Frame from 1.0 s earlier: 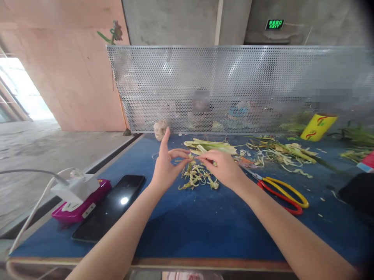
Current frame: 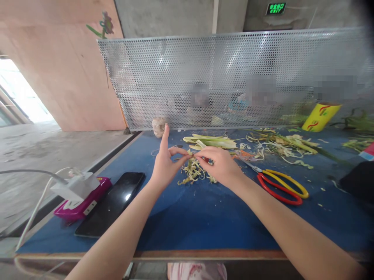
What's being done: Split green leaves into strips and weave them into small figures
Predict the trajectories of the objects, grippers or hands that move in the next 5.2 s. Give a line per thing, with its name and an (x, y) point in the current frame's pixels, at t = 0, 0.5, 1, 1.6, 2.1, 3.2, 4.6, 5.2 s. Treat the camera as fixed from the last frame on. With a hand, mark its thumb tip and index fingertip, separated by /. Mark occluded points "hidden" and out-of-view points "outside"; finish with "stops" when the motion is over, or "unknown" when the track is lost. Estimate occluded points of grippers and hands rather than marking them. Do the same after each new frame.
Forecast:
left hand: (192, 156)/(166, 126) (192, 157)/(169, 132) (194, 158)/(172, 130) (193, 155)/(172, 136) (191, 153)/(172, 137) (190, 154)/(171, 135) (192, 158)/(179, 147) (191, 157)/(181, 147)
right hand: (199, 159)/(193, 161) (199, 159)/(193, 161) (201, 158)/(197, 162) (201, 152)/(195, 154) (199, 153)/(194, 154) (199, 155)/(196, 155) (189, 167)/(189, 168) (191, 164)/(193, 167)

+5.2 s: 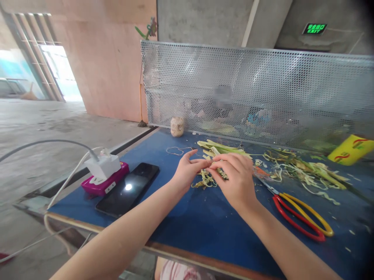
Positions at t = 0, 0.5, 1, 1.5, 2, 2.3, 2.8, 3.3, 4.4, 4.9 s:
woven green leaf figure: (218, 170) (220, 177) (224, 177) (220, 175) (222, 179) (223, 181) (222, 181) (226, 185) (221, 174) (220, 174)
left hand: (211, 161)/(199, 149) (218, 167)/(203, 143) (223, 171)/(208, 141) (218, 164)/(203, 143) (223, 168)/(209, 144) (225, 171)/(214, 144) (224, 169)/(213, 143) (226, 173)/(216, 142) (215, 162)/(203, 146) (215, 162)/(203, 145)
right hand: (211, 168)/(212, 171) (218, 164)/(222, 167) (222, 160)/(227, 163) (219, 163)/(216, 160) (224, 172)/(220, 172) (225, 175)/(220, 174) (224, 172)/(221, 174) (224, 177)/(217, 177) (216, 176)/(218, 172) (217, 172)/(218, 172)

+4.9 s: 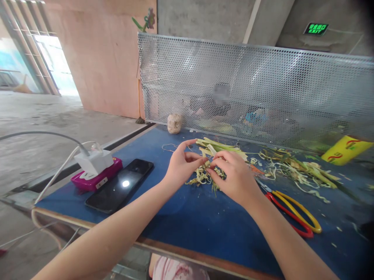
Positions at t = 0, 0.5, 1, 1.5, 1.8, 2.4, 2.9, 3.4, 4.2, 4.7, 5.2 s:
woven green leaf figure: (214, 171) (211, 172) (213, 175) (213, 176) (217, 176) (217, 176) (218, 182) (217, 185) (213, 186) (213, 182) (212, 179)
left hand: (209, 159)/(198, 142) (209, 160)/(199, 143) (210, 162)/(200, 145) (212, 163)/(201, 144) (214, 166)/(205, 145) (213, 163)/(202, 145) (213, 165)/(205, 149) (214, 169)/(207, 151) (212, 173)/(210, 152) (210, 171)/(210, 147) (213, 169)/(207, 144)
right hand: (211, 169)/(212, 169) (213, 168)/(213, 171) (209, 169)/(218, 166) (213, 168)/(214, 175) (217, 164)/(216, 170) (216, 162)/(208, 158) (217, 162)/(213, 165) (215, 169)/(216, 168) (217, 173)/(212, 172) (218, 173)/(212, 172) (218, 169)/(215, 169)

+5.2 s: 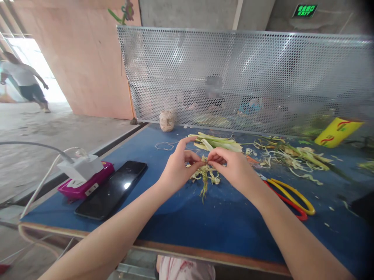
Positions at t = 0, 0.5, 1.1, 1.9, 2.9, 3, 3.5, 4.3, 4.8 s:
woven green leaf figure: (205, 174) (212, 176) (211, 178) (208, 174) (209, 176) (209, 177) (209, 175) (209, 176) (212, 177)
left hand: (204, 164)/(197, 139) (208, 163)/(198, 141) (207, 161)/(196, 141) (205, 159)/(195, 141) (209, 165)/(199, 144) (208, 165)/(198, 144) (208, 163)/(196, 140) (206, 161)/(189, 140) (205, 161)/(184, 133)
right hand: (210, 164)/(207, 164) (212, 161)/(208, 163) (213, 160)/(208, 163) (212, 160)/(204, 158) (210, 163)/(208, 166) (211, 162)/(207, 165) (211, 161)/(204, 161) (211, 163)/(201, 159) (211, 163)/(198, 158)

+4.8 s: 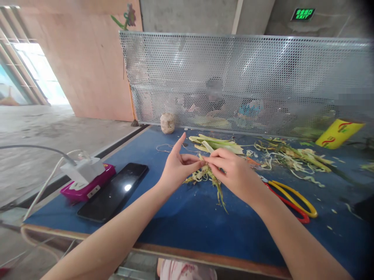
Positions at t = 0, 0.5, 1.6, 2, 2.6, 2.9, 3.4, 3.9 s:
left hand: (206, 163)/(185, 135) (207, 164)/(188, 132) (206, 161)/(191, 136) (207, 163)/(191, 136) (206, 165)/(195, 139) (207, 168)/(199, 144) (206, 165)/(197, 142) (211, 166)/(192, 136)
right hand: (211, 165)/(199, 160) (211, 162)/(206, 161) (214, 160)/(209, 162) (214, 161)/(211, 165) (209, 175)/(210, 183) (207, 177)/(210, 185) (204, 171)/(204, 169) (208, 160)/(213, 163)

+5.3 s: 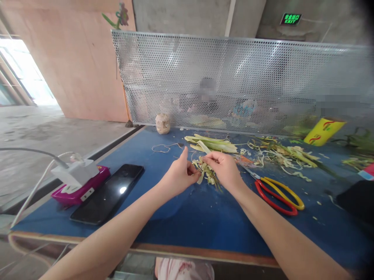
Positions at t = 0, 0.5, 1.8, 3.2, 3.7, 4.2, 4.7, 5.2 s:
woven green leaf figure: (208, 173) (204, 173) (203, 170) (199, 174) (198, 176) (205, 177) (191, 176) (191, 177)
left hand: (200, 175)/(189, 146) (199, 161)/(182, 134) (197, 158)/(187, 143) (191, 168)/(185, 144) (188, 171)/(191, 150) (197, 166)/(200, 149) (194, 160)/(193, 144) (196, 161)/(195, 145)
right hand: (202, 157)/(202, 164) (200, 160)/(197, 164) (203, 158)/(201, 160) (202, 161)/(207, 168) (202, 165)/(206, 171) (201, 165)/(201, 167) (197, 165)/(198, 164) (196, 168)/(196, 167)

